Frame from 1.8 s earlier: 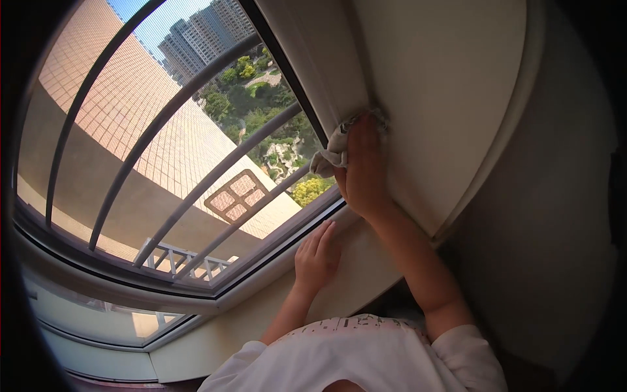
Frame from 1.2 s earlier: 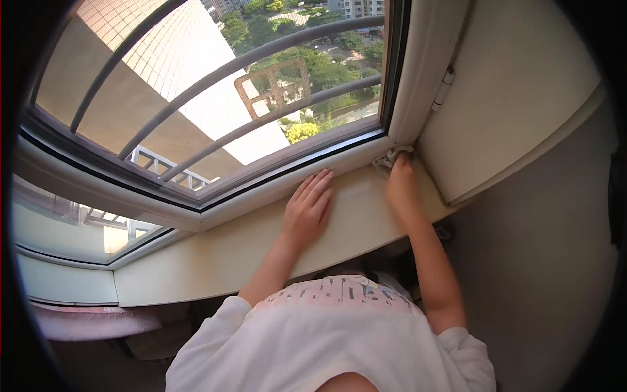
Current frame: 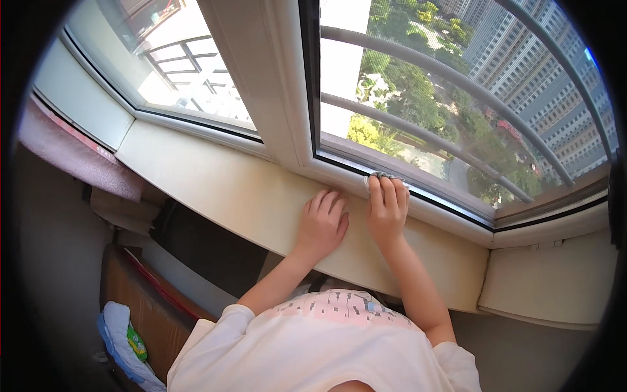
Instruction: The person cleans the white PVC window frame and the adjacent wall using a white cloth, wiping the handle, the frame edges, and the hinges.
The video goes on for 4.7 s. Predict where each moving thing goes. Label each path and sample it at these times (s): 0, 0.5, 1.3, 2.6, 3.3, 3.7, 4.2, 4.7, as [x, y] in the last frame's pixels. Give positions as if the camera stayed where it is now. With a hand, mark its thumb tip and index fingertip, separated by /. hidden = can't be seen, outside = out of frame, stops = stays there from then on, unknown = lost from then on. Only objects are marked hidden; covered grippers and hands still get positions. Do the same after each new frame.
white cloth: [385, 179] [337, 119] [353, 81] outside hidden hidden hidden hidden
left hand: [343, 216]/[343, 198] [324, 203]/[322, 175] [309, 161]/[298, 147] [373, 54]/[367, 31] unknown
right hand: [375, 189]/[373, 177] [331, 123]/[341, 105] [349, 105]/[333, 85] unknown

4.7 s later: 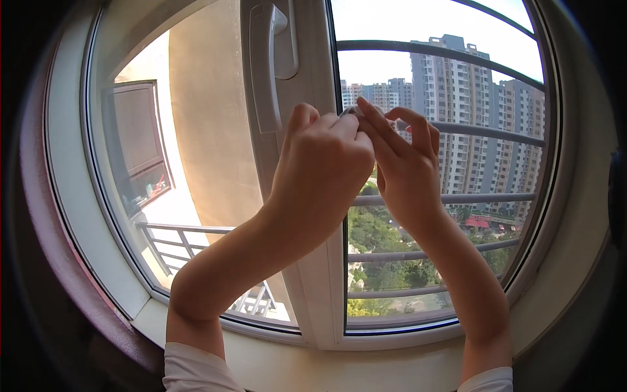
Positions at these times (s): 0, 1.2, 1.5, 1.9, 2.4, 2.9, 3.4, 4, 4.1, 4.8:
white cloth: [355, 114] [357, 284] [354, 322] [362, 327] [373, 299] [377, 283] [377, 244] [376, 226] [385, 259] [385, 167]
left hand: [351, 158]/[351, 160] [349, 306]/[352, 304] [346, 341]/[350, 335] [355, 343]/[360, 334] [364, 318]/[370, 307] [367, 303]/[371, 294] [367, 269]/[376, 259] [368, 250]/[377, 240] [370, 272]/[379, 263] [374, 201]/[385, 184]
right hand: [367, 150]/[359, 124] [366, 297]/[357, 287] [364, 333]/[356, 324] [375, 340]/[367, 328] [384, 313]/[378, 305] [378, 297]/[376, 290] [384, 264]/[382, 252] [389, 252]/[385, 234] [392, 272]/[387, 257] [401, 200]/[394, 175]

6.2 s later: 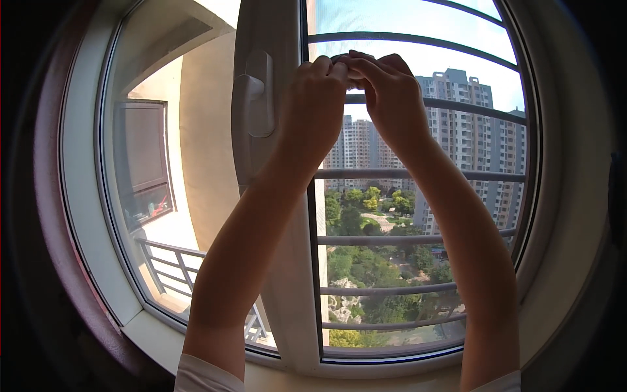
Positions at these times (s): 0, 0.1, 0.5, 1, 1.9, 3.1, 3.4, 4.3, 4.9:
white cloth: [351, 71] [339, 53] [349, 55] [367, 61] [372, 157] [364, 314] [362, 313] [360, 360] [379, 349]
left hand: [335, 84]/[340, 76] [329, 64]/[335, 55] [333, 69]/[338, 62] [351, 69]/[358, 60] [355, 176]/[362, 165] [351, 325]/[362, 317] [348, 328]/[358, 321] [349, 371]/[357, 362] [366, 358]/[371, 351]
right hand: [360, 77]/[343, 67] [355, 56]/[338, 48] [361, 56]/[343, 45] [381, 68]/[367, 55] [386, 173]/[375, 157] [372, 322]/[369, 316] [371, 327]/[366, 319] [373, 370]/[366, 363] [381, 356]/[380, 351]

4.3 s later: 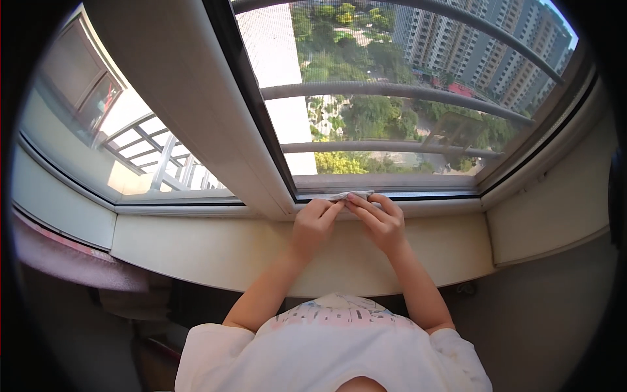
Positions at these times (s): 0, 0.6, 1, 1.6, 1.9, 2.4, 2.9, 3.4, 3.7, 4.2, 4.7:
white cloth: [347, 197] [371, 183] [373, 144] [378, 118] [379, 94] [392, 27] hidden hidden hidden hidden hidden
left hand: [335, 212]/[343, 200] [354, 197]/[360, 187] [355, 162]/[369, 147] [357, 137]/[367, 124] [356, 115]/[367, 93] [371, 53]/[386, 29] outside unknown
right hand: [364, 211]/[354, 201] [374, 194]/[374, 188] [385, 162]/[381, 150] [386, 135]/[381, 121] [386, 108]/[382, 93] [406, 52]/[396, 22] unknown

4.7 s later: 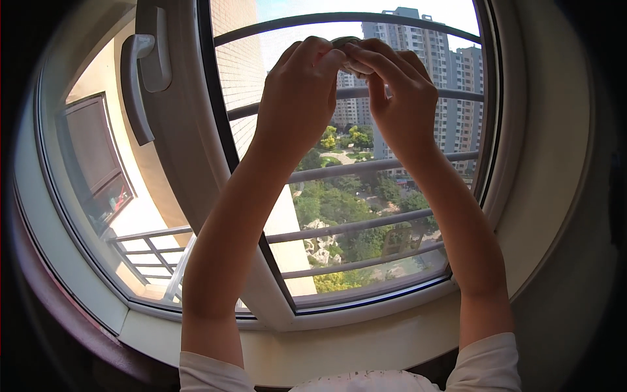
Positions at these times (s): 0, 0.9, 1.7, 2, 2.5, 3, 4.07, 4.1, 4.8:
white cloth: [351, 55] [353, 206] [358, 283] [362, 297] [376, 298] [376, 282] [367, 197] [368, 201] [369, 153]
left hand: [336, 74]/[340, 66] [341, 226]/[347, 221] [347, 298]/[350, 292] [349, 309]/[353, 304] [366, 310]/[371, 304] [366, 293]/[372, 284] [356, 220]/[360, 207] [356, 223]/[360, 211] [356, 177]/[364, 160]
right hand: [365, 73]/[352, 58] [366, 223]/[357, 217] [368, 293]/[360, 287] [369, 306]/[364, 301] [386, 304]/[381, 299] [381, 289]/[377, 285] [373, 213]/[368, 200] [373, 217]/[368, 204] [377, 167]/[372, 149]

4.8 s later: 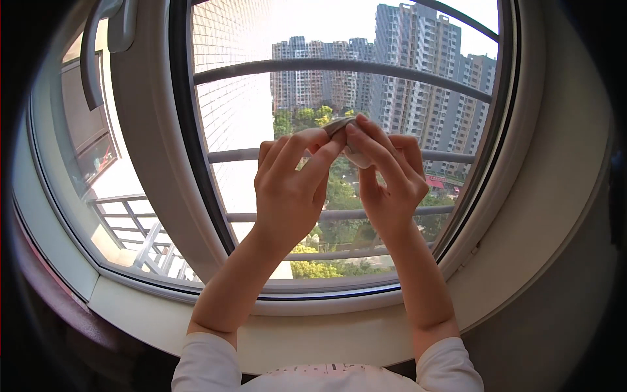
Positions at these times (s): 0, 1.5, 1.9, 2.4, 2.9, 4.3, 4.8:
white cloth: [347, 134] outside [386, 20] [380, 120] [367, 203] [347, 283] [352, 288]
left hand: [329, 160]/[339, 141] outside [365, 22]/[370, 18] [366, 131]/[374, 127] [354, 216]/[365, 207] [337, 292]/[342, 288] [340, 298]/[345, 295]
right hand: [355, 152]/[350, 129] outside [393, 37]/[387, 13] [388, 134]/[386, 114] [374, 214]/[373, 201] [357, 290]/[352, 286] [360, 298]/[355, 292]

